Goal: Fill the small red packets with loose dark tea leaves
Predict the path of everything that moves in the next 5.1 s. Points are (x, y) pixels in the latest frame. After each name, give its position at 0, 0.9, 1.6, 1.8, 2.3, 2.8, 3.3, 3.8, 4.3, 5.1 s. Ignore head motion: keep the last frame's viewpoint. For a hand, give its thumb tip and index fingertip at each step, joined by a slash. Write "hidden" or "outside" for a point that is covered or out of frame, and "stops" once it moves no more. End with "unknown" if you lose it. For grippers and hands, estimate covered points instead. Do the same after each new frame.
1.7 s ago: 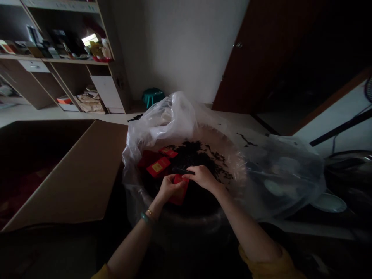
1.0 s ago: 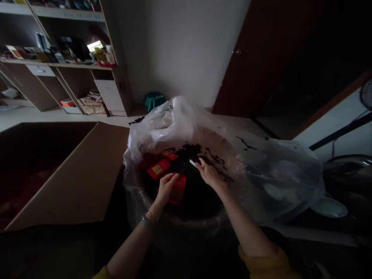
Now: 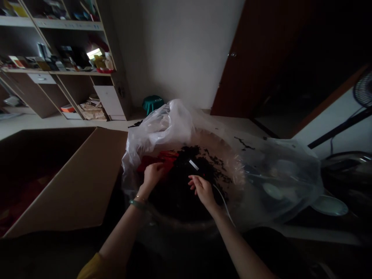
small red tea packet: (162, 167) (179, 174) (181, 179) (179, 180) (173, 180) (159, 172) (164, 173) (167, 174) (169, 173) (175, 174)
left hand: (166, 168)/(166, 166) (173, 178)/(173, 173) (178, 186)/(180, 171) (176, 185)/(180, 170) (169, 186)/(171, 174) (162, 177)/(157, 166) (168, 179)/(163, 168) (171, 181)/(166, 169) (173, 179)/(168, 167) (179, 180)/(175, 168)
right hand: (193, 175)/(188, 176) (185, 174)/(185, 175) (182, 178)/(177, 178) (183, 175)/(176, 176) (183, 172)/(169, 179) (158, 209)/(153, 205) (171, 192)/(170, 178) (177, 190)/(174, 179) (182, 166)/(181, 162) (180, 171)/(176, 161)

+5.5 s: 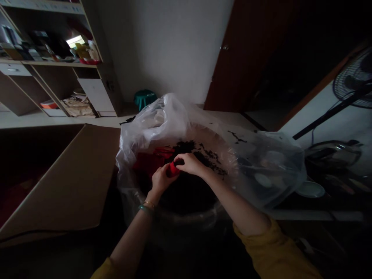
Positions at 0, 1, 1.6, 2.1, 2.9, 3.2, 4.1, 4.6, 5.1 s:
left hand: (177, 174)/(170, 164) (175, 174)/(172, 166) (175, 176)/(171, 165) (175, 176)/(172, 165) (178, 178)/(173, 166) (181, 183)/(177, 174) (178, 180)/(174, 176) (180, 183)/(177, 176) (180, 182)/(176, 177)
right hand: (177, 166)/(173, 163) (173, 170)/(169, 159) (183, 187)/(179, 176) (183, 167)/(179, 161) (179, 166)/(172, 156) (179, 166)/(170, 156) (172, 174)/(173, 168) (178, 178)/(182, 177) (173, 172)/(177, 175)

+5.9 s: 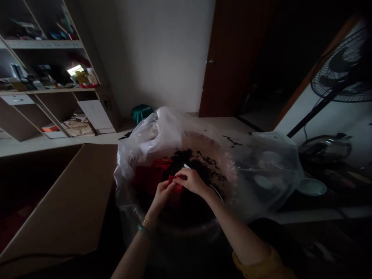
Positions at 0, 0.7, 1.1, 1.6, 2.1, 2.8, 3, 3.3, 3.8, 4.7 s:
black handheld heat sealer with white cord: (190, 168) (193, 171) (190, 171) (185, 178) (190, 172) (180, 181) stops
small red tea packet: (175, 189) (173, 189) (174, 190) (172, 189) (173, 189) (173, 193) (173, 194) (174, 194) (174, 196) (175, 198)
left hand: (176, 182)/(178, 186) (182, 190)/(179, 184) (182, 190)/(179, 183) (181, 189)/(177, 184) (181, 189)/(177, 183) (182, 190)/(178, 189) (181, 188)/(179, 188) (182, 189)/(180, 188) (183, 190)/(180, 193) (181, 187)/(178, 188)
right hand: (174, 179)/(174, 177) (192, 177)/(193, 167) (191, 176)/(190, 169) (181, 183)/(184, 176) (187, 177)/(187, 170) (181, 185)/(178, 178) (182, 185)/(179, 178) (182, 189)/(180, 178) (181, 186)/(179, 179) (182, 186)/(180, 180)

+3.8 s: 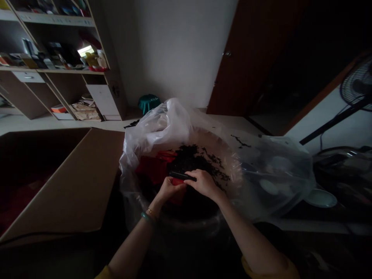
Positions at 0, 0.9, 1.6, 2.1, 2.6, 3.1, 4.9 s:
black handheld heat sealer with white cord: (185, 177) (186, 176) (195, 171) stops
left hand: (188, 185)/(184, 187) (185, 181)/(181, 182) (178, 174)/(178, 177) (179, 175)/(179, 179) (180, 175)/(178, 177) (153, 153)/(153, 155) (147, 166)/(146, 168)
right hand: (185, 181)/(183, 173) (186, 180)/(184, 174) (183, 178)/(182, 176) (184, 177)/(183, 171) (181, 185)/(182, 173) (194, 177)/(191, 173) (192, 181)/(188, 180)

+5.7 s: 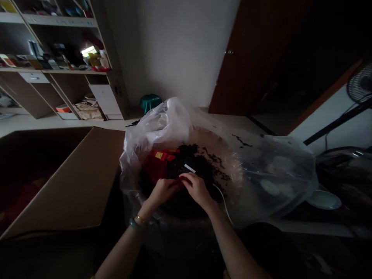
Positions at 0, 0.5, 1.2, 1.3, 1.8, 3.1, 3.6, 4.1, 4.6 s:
small red tea packet: (176, 188) (175, 194) (177, 192) (177, 191) (180, 186) (174, 186) (158, 177) (158, 178) (161, 178)
left hand: (179, 186)/(177, 191) (178, 185)/(177, 191) (175, 191)/(175, 198) (174, 190)/(175, 194) (174, 192)/(173, 174) (169, 192)/(172, 179) (162, 179)/(154, 172) (163, 180)/(155, 172) (165, 181)/(157, 172)
right hand: (184, 180)/(178, 177) (181, 182)/(178, 179) (179, 187)/(185, 194) (181, 187)/(184, 192) (182, 184)/(180, 190) (184, 175)/(172, 184) (176, 174)/(175, 167) (170, 191)/(166, 178) (175, 184)/(171, 177)

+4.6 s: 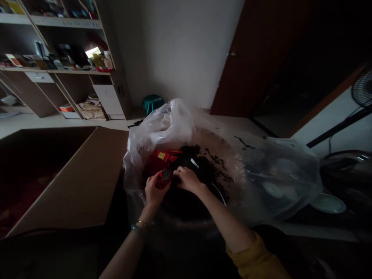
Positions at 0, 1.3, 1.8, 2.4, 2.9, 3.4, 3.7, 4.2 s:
small red tea packet: (164, 178) (174, 177) (169, 176) (171, 177) (171, 177) (171, 180) (176, 182) (176, 180)
left hand: (168, 181)/(161, 172) (180, 180)/(174, 170) (175, 176)/(168, 168) (177, 179)/(171, 169) (176, 181)/(171, 168) (176, 181)/(170, 167) (180, 186)/(179, 177) (182, 187)/(179, 182)
right hand: (178, 184)/(174, 177) (174, 176)/(174, 171) (180, 193)/(177, 176) (175, 167)/(173, 161) (173, 177)/(173, 178) (176, 184)/(176, 180) (182, 184)/(184, 182) (178, 184)/(179, 178)

